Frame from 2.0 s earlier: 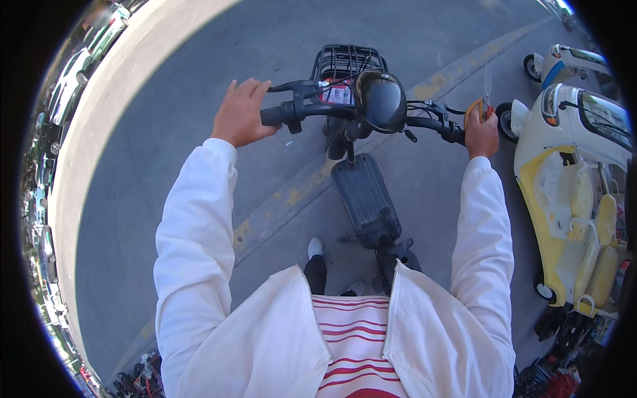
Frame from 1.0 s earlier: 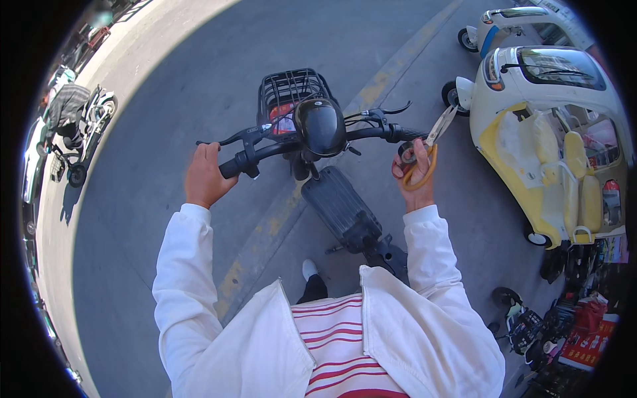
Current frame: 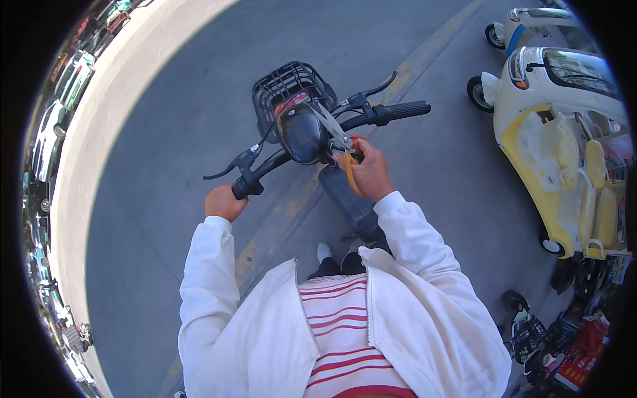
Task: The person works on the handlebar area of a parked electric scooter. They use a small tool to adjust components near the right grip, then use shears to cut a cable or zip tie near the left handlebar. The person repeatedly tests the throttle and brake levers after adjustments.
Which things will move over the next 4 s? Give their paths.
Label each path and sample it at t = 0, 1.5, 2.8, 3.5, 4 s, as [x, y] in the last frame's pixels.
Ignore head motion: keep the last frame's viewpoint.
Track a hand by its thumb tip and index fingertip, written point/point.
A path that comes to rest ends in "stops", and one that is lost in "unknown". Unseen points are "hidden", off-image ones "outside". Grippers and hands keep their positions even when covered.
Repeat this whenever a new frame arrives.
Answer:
black electric scooter: [333, 179] [357, 192] [364, 167] [365, 164] [367, 160]
shears with orange and red handles: [344, 145] [469, 245] [397, 108] [347, 78] [343, 94]
roll of black tape: [335, 159] [445, 251] [387, 103] [354, 99] hidden
left hand: [243, 198]/[236, 194] [240, 187]/[230, 182] [214, 196]/[200, 173] [209, 201]/[200, 185] [211, 196]/[203, 172]
right hand: [335, 157]/[347, 144] [445, 241]/[446, 237] [379, 91]/[389, 98] [344, 85]/[362, 93] [346, 106]/[357, 107]

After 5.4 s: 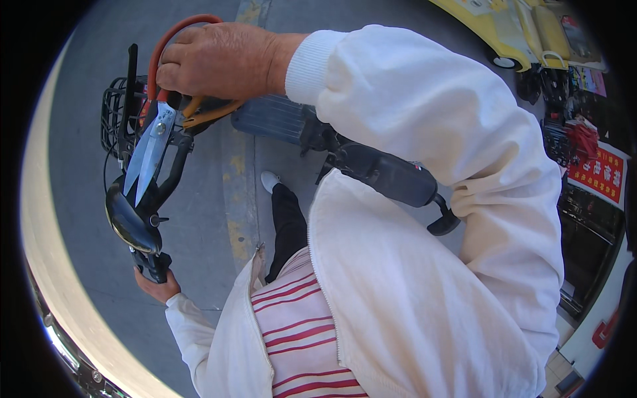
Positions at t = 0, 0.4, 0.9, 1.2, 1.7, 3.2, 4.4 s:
black electric scooter: [261, 116] [259, 117] [259, 118] [258, 119] [258, 118] [247, 126] [245, 125]
right hand: [198, 81]/[167, 74] [196, 84]/[165, 74] [196, 82]/[163, 75] [195, 83]/[163, 76] [193, 82]/[162, 74] [191, 94]/[177, 78] [196, 97]/[174, 78]

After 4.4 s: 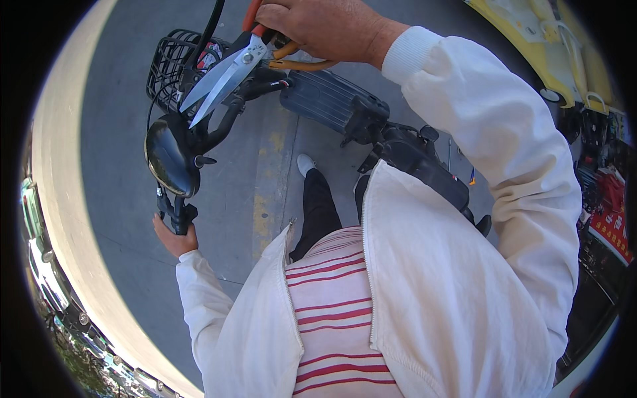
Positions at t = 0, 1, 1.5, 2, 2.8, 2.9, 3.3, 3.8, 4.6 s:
black electric scooter: [309, 95] [315, 95] [312, 95] [307, 96] [303, 96] [308, 96] [311, 97] [292, 106] [301, 131]
shears with orange and red handles: [255, 52] [254, 51] [256, 50] [263, 50] [260, 42] [252, 43] [250, 46] [306, 8] [426, 49]
roll of black tape: hidden hidden hidden hidden [285, 35] [278, 35] [290, 31] [305, 27] [404, 76]
right hand: [280, 48]/[262, 25] [279, 43]/[271, 23] [279, 43]/[272, 22] [284, 50]/[273, 26] [280, 53]/[269, 27] [281, 47]/[267, 26] [279, 46]/[264, 27] [285, 19]/[288, 12] [409, 63]/[406, 58]

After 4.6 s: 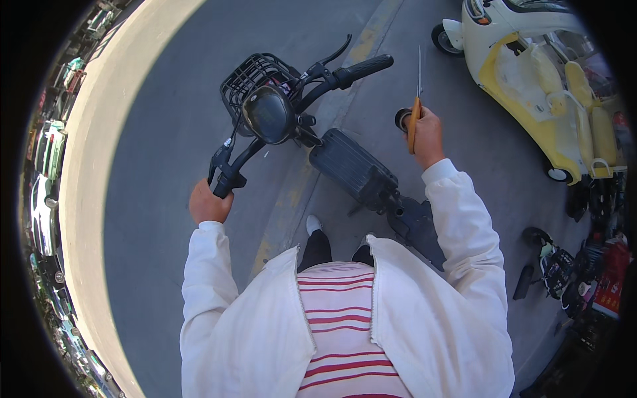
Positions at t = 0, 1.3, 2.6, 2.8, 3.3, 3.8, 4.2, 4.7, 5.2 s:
black electric scooter: [333, 156] [344, 165] [295, 159] [278, 150] [280, 140] [287, 133] [284, 137] [279, 147] [279, 146]
shears with orange and red handles: [417, 102] [416, 227] hidden hidden hidden hidden hidden hidden hidden
roll of black tape: [403, 119] [396, 232] hidden hidden hidden hidden hidden hidden hidden
left hand: [228, 188]/[211, 179] [230, 182]/[213, 168] [227, 175]/[204, 165] [223, 174]/[203, 168] [211, 167]/[196, 164] [209, 166]/[208, 176] [202, 165]/[189, 161] [205, 163]/[189, 157] [193, 156]/[189, 155]
right hand: [406, 111]/[405, 109] [397, 235]/[402, 235] [367, 191]/[371, 184] [348, 128]/[353, 121] [324, 44]/[335, 43] [320, 47]/[333, 49] [322, 47]/[335, 48] [327, 46]/[339, 49] [326, 50]/[338, 53]

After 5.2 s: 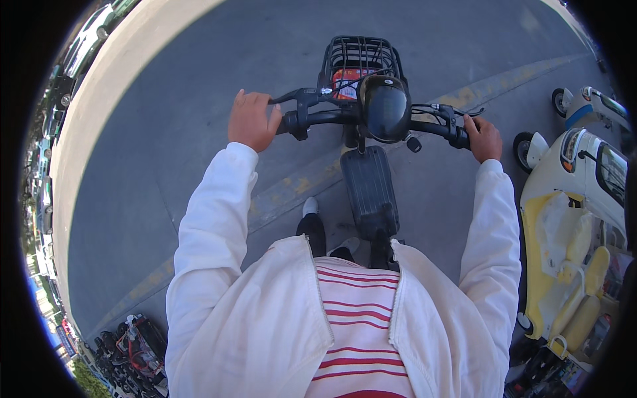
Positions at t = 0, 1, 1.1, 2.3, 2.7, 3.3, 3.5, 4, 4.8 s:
black electric scooter: [365, 166] [365, 166] [365, 167] [391, 159] [409, 156] [422, 154] [422, 155] [427, 162] [428, 159]
left hand: [275, 106]/[269, 101] [273, 101]/[265, 107] [271, 103]/[264, 110] [271, 120]/[271, 92] [272, 133]/[274, 107] [268, 133]/[274, 112] [264, 133]/[269, 114] [256, 129]/[257, 119] [265, 129]/[261, 109]
right hand: [466, 116]/[470, 123] [468, 115]/[471, 123] [468, 115]/[471, 123] [466, 121]/[470, 149] [465, 117]/[471, 134] [461, 118]/[464, 129] [457, 116]/[460, 125] [449, 112]/[454, 127] [445, 113]/[449, 121]

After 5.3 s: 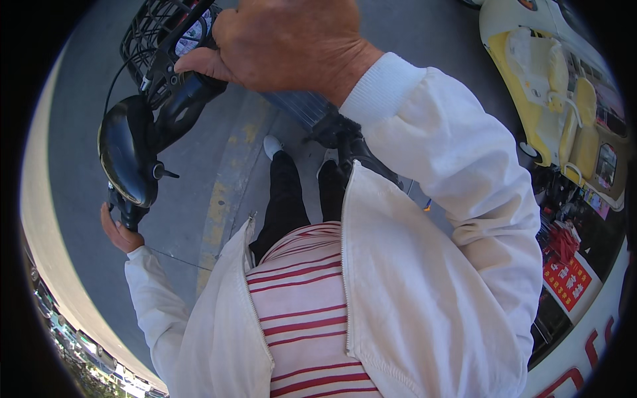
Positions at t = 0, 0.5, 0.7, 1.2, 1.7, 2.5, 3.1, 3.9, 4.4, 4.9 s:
black electric scooter: [294, 105] [296, 107] [295, 106] [295, 105] [296, 105] [297, 106] [296, 106] [260, 101] [232, 123] [236, 142]
left hand: [116, 221]/[106, 204] [115, 221]/[106, 203] [114, 221]/[105, 203] [115, 220]/[105, 203] [115, 221]/[105, 203] [114, 221]/[106, 203] [114, 220]/[105, 203] [120, 217]/[116, 210] [117, 217]/[103, 210] [115, 192]/[90, 181]
right hand: [197, 67]/[257, 43] [198, 65]/[255, 42] [195, 63]/[254, 43] [199, 61]/[254, 44] [196, 60]/[241, 41] [198, 61]/[244, 40] [195, 62]/[236, 42] [219, 19]/[273, 25] outside/[316, 3] outside/[371, 4]

